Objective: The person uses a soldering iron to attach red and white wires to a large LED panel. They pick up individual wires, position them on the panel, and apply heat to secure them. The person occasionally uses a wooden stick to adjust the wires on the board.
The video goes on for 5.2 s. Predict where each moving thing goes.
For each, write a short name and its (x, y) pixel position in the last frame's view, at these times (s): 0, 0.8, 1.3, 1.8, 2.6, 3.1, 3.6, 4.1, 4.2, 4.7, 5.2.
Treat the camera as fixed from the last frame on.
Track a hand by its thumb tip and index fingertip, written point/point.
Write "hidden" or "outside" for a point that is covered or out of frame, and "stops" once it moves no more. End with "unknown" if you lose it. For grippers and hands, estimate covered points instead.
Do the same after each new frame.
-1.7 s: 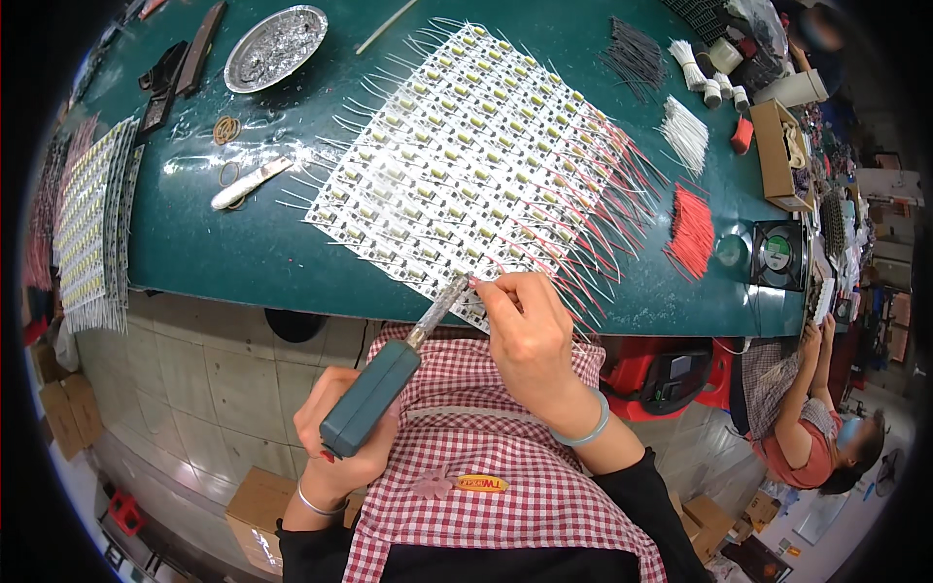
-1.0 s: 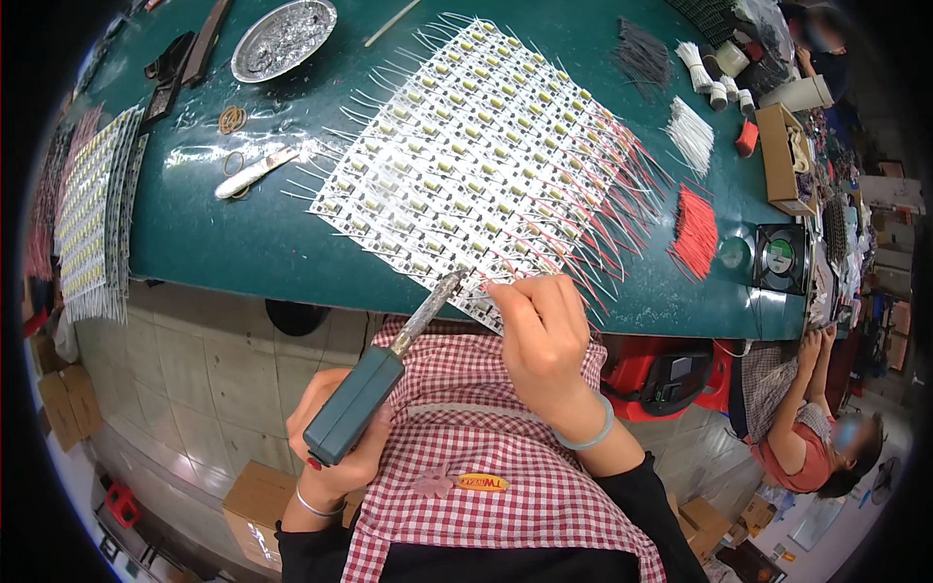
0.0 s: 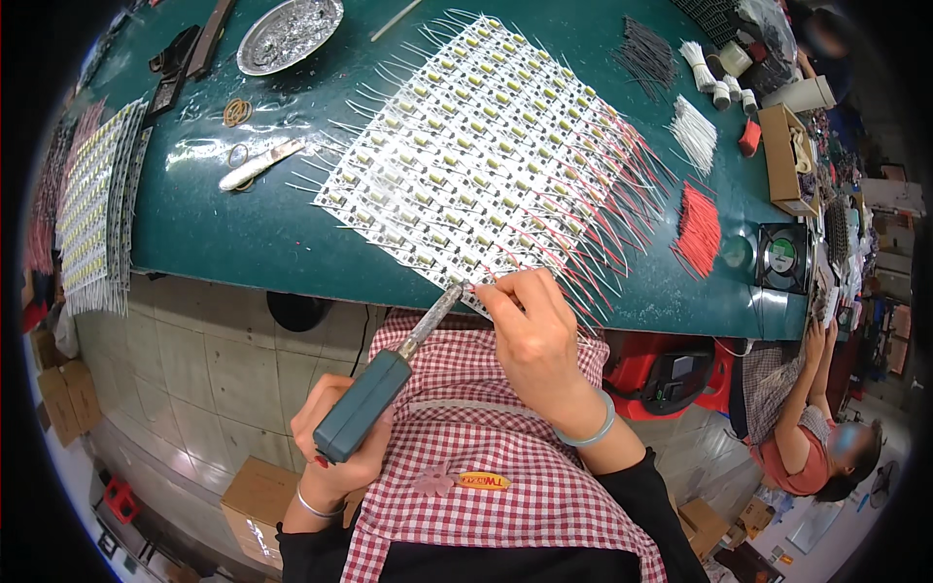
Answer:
soldering iron with dark green handle: (380, 380) (329, 347) (336, 282) (322, 205) (425, 87) (449, 120) (512, 138) (534, 139) (533, 140) (534, 145) (515, 147)
small bunch of white wires: hidden hidden hidden (689, 144) (658, 116) (627, 113) (599, 118) (597, 117) (597, 117) (597, 115) (603, 121)
left hand: (384, 411)/(377, 397) (348, 383)/(331, 356) (355, 329)/(327, 292) (339, 259)/(299, 207) (466, 148)/(412, 94) (463, 176)/(436, 127) (521, 177)/(498, 150) (533, 175)/(521, 156) (533, 177)/(522, 158) (532, 182)/(523, 161) (520, 187)/(512, 155)
right hand: (496, 312)/(485, 287) (639, 262)/(641, 253) (696, 157)/(697, 149) (686, 145)/(691, 142) (672, 136)/(669, 127) (650, 135)/(639, 110) (611, 148)/(605, 116) (613, 147)/(606, 118) stops

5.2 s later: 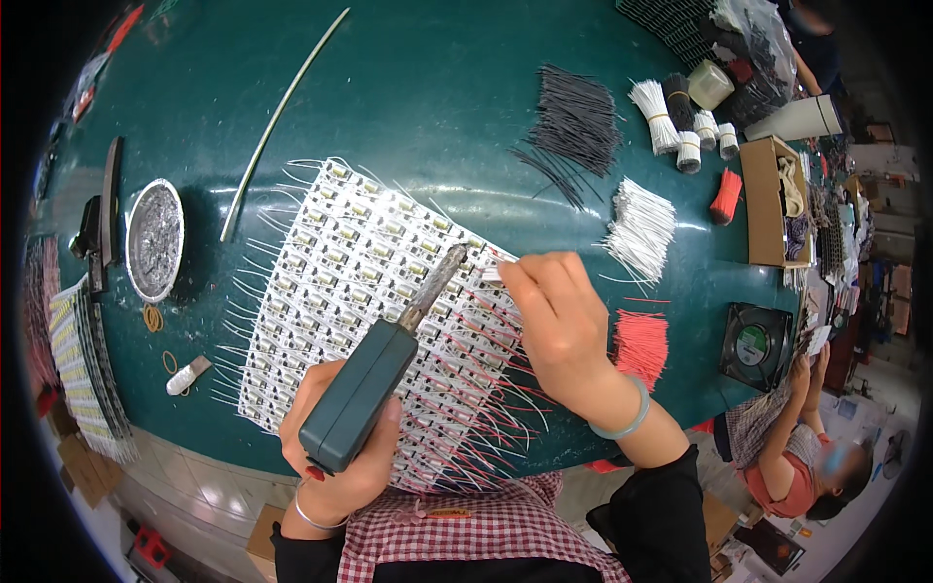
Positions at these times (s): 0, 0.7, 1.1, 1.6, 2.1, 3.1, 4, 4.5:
soldering iron with dark green handle: (380, 357) (390, 368) (395, 365) (377, 376) (373, 386) (386, 389) (369, 406) (373, 408)
small bunch of white wires: (497, 268) (482, 275) (483, 275) (482, 275) (476, 294) (475, 295) (467, 317) (462, 317)
left hand: (390, 405)/(374, 377) (394, 414)/(378, 393) (397, 414)/(381, 395) (387, 418)/(373, 395) (380, 429)/(367, 404) (385, 433)/(373, 415) (377, 444)/(362, 424) (377, 448)/(365, 430)
right hand: (516, 305)/(508, 265) (505, 314)/(493, 276) (503, 314)/(492, 278) (502, 314)/(493, 277) (495, 336)/(485, 299) (492, 336)/(482, 300) (485, 352)/(474, 319) (482, 355)/(470, 320)

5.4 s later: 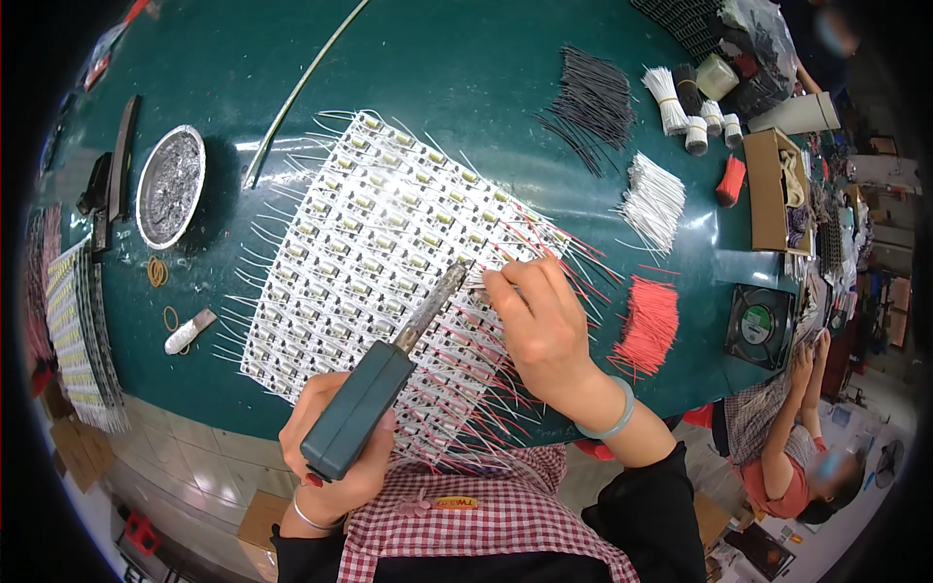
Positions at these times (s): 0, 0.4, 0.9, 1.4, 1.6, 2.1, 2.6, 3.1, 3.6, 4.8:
soldering iron with dark green handle: (378, 375) (374, 382) (381, 384) (381, 387) (370, 390) (384, 383) (113, 474) (256, 390) (365, 405) (364, 406)
small bunch of white wires: (485, 270) (475, 288) (474, 288) (473, 289) (473, 289) (474, 288) (473, 291) (470, 312) (464, 310) (464, 308)
left hand: (384, 414)/(373, 392) (379, 421)/(368, 401) (384, 424)/(372, 406) (382, 426)/(372, 409) (378, 426)/(367, 408) (385, 423)/(376, 405) (153, 427)/(133, 408) (295, 433)/(255, 393) (373, 441)/(361, 420) (372, 440)/(360, 424)
right hand: (501, 311)/(494, 275) (493, 331)/(484, 293) (493, 328)/(483, 293) (493, 328)/(482, 294) (494, 327)/(483, 294) (494, 327)/(483, 293) (494, 327)/(483, 294) (490, 342)/(481, 310) (483, 345)/(470, 313) (484, 343)/(470, 314)

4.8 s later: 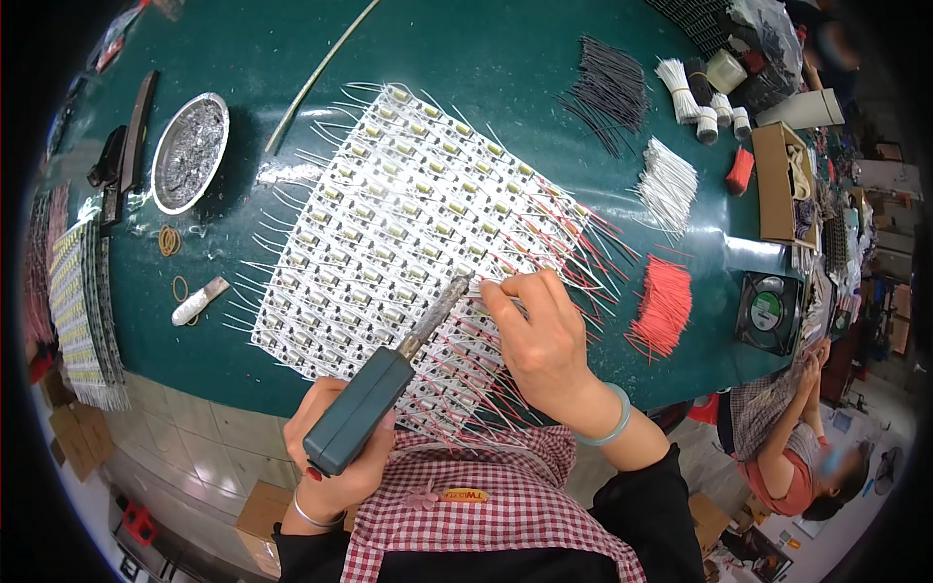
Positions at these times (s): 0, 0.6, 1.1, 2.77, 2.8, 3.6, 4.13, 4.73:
soldering iron with dark green handle: (379, 379) (389, 373) (377, 377) (373, 393) (372, 393) (363, 405) (368, 406) (373, 403)
small bunch of white wires: (484, 280) (484, 279) (484, 279) (474, 297) (474, 298) (462, 317) stops
left hand: (386, 415)/(374, 398) (391, 413)/(379, 393) (387, 412)/(373, 395) (379, 427)/(367, 412) (378, 427)/(366, 411) (370, 435)/(360, 416) (372, 438)/(363, 419) (375, 437)/(366, 424)
right hand: (503, 316)/(491, 284) (503, 317)/(490, 284) (502, 316)/(491, 284) (492, 330)/(482, 300) (492, 329)/(481, 300) (483, 347)/(468, 322) stops

